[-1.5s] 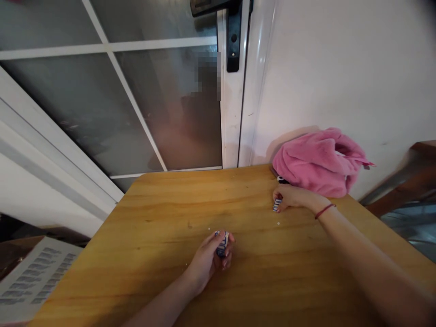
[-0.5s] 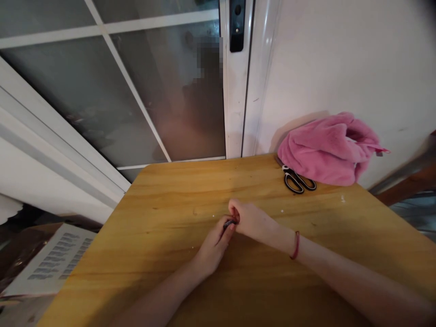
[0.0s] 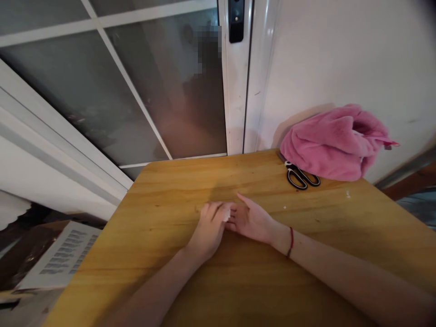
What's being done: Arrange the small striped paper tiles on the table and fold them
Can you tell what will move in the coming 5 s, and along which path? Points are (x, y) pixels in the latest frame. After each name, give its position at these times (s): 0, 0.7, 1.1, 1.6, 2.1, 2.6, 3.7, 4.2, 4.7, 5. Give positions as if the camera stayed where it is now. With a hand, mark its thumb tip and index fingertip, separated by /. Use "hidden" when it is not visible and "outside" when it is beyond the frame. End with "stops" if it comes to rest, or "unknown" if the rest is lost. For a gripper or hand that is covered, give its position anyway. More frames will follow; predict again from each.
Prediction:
bunch of small striped paper tiles: (227, 215) (233, 218) (235, 220) (218, 208) (225, 211) (232, 218) (231, 219) (235, 225) stops
left hand: (223, 215)/(232, 204) (249, 240)/(242, 208) (252, 233)/(242, 206) (258, 244)/(248, 208) (261, 254)/(253, 213) (233, 218)/(230, 204) (223, 206)/(220, 208) (233, 217)/(234, 211) (227, 222)/(227, 216) (227, 218)/(222, 218)
right hand: (234, 196)/(224, 204) (237, 198)/(216, 205) (238, 196)/(215, 204) stops

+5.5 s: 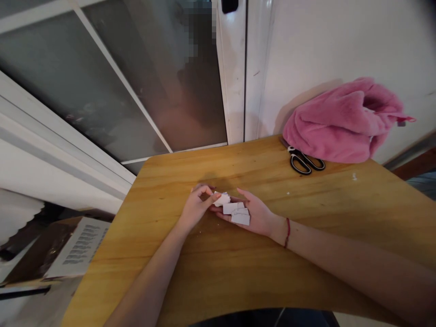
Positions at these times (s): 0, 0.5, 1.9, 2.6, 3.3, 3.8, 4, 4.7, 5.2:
bunch of small striped paper tiles: (234, 210) (240, 218) (239, 218) (241, 208) stops
left hand: (219, 193)/(212, 200) (227, 198)/(230, 198) (242, 232)/(239, 232) (240, 229)/(247, 232) (238, 201)/(241, 204) (233, 204)/(236, 200) (232, 202)/(238, 196) (246, 215)/(246, 205) (228, 204)/(234, 198)
right hand: (236, 190)/(221, 196) (236, 190)/(224, 195) (234, 192)/(219, 197) (236, 190)/(222, 194) (234, 192)/(230, 196) stops

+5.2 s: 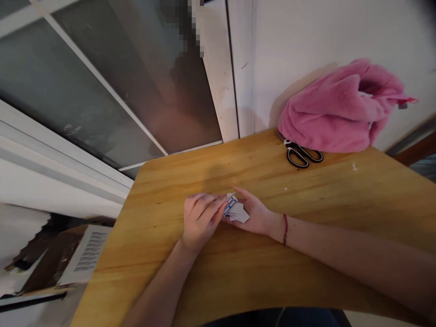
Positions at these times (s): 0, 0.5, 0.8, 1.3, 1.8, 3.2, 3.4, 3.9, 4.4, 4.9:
bunch of small striped paper tiles: (235, 209) (237, 209) (237, 207) (236, 207) (236, 207) (235, 209) (235, 208) (238, 208) (235, 200) (235, 203)
left hand: (223, 206)/(228, 199) (223, 205)/(228, 201) (224, 209)/(230, 201) (228, 206)/(229, 199) (225, 203)/(226, 200) (224, 203)/(226, 199) (221, 202)/(227, 195) (223, 219)/(233, 214) (225, 234)/(227, 225) (218, 206)/(219, 207)
right hand: (233, 187)/(227, 197) (234, 187)/(225, 194) (233, 188)/(220, 191) (233, 187)/(226, 193) (233, 188)/(227, 193) (233, 188)/(228, 195) (232, 188)/(226, 195) (234, 187)/(222, 193) (235, 180)/(219, 185) (235, 183)/(220, 187)

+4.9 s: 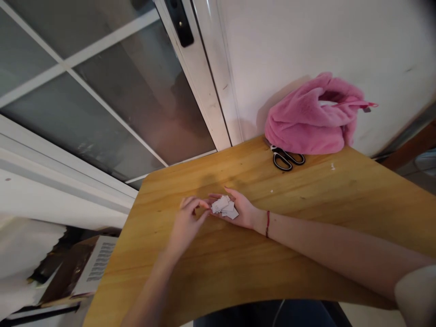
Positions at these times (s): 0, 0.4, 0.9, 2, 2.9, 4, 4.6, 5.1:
bunch of small striped paper tiles: (225, 207) (225, 207) (225, 206) (225, 205) (225, 206) (223, 209) (220, 222) (220, 226)
left hand: (208, 210)/(209, 211) (219, 238)/(219, 226) (275, 322)/(281, 307) outside/(283, 305) outside/(290, 312) outside/(289, 305) outside/(287, 311) outside/(283, 319)
right hand: (224, 188)/(210, 193) (225, 188)/(211, 192) (223, 190)/(212, 192) (223, 191)/(210, 193) (222, 191)/(210, 193) (216, 200)/(209, 198) (215, 207)/(207, 202) (213, 236)/(201, 218)

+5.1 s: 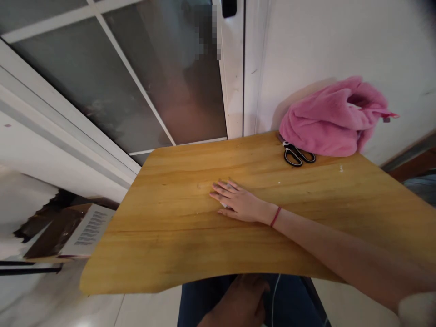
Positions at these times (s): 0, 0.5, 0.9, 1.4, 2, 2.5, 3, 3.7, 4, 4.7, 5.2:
bunch of small striped paper tiles: (228, 205) (240, 184) (241, 175) (244, 178) (244, 178) (238, 186) (222, 198) (234, 185) (244, 174) (228, 196) (235, 177)
left hand: (259, 304)/(272, 295) (211, 217)/(223, 228) (195, 189)/(205, 183) (198, 188)/(206, 184) (195, 189)/(203, 182) (193, 185)/(200, 178) (190, 185)/(196, 178) (193, 185)/(200, 180) (194, 187)/(201, 181) stops
right hand: (220, 212)/(209, 195) (219, 207)/(213, 189) (224, 191)/(219, 175) (212, 214)/(207, 191) (218, 202)/(209, 191) (226, 188)/(232, 169) (216, 219)/(204, 202) (209, 256)/(196, 219) (225, 193)/(224, 174) (210, 252)/(196, 221) (227, 191)/(231, 170)

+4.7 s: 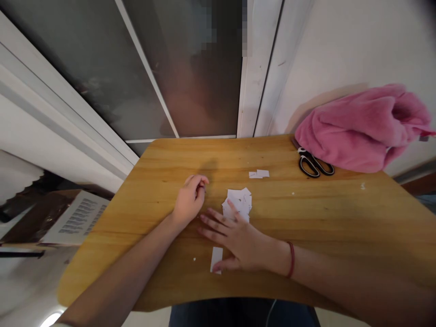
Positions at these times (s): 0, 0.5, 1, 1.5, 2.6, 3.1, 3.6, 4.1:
bunch of small striped paper tiles: (238, 203) (244, 182) (237, 202) (232, 193) (229, 202) (234, 200) (240, 203) (240, 204)
left hand: (199, 188)/(207, 184) (200, 189)/(209, 184) (201, 189)/(209, 183) (210, 193)/(220, 184) (220, 198)/(215, 195) (218, 192)/(220, 179) (234, 213)/(243, 197) (232, 212)/(240, 195)
right hand: (214, 269)/(199, 229) (235, 196)/(240, 173) (214, 272)/(200, 222) (249, 175)/(251, 160) (237, 198)/(239, 194) (249, 186)/(250, 195) (251, 184)/(245, 184) (250, 184)/(247, 178)

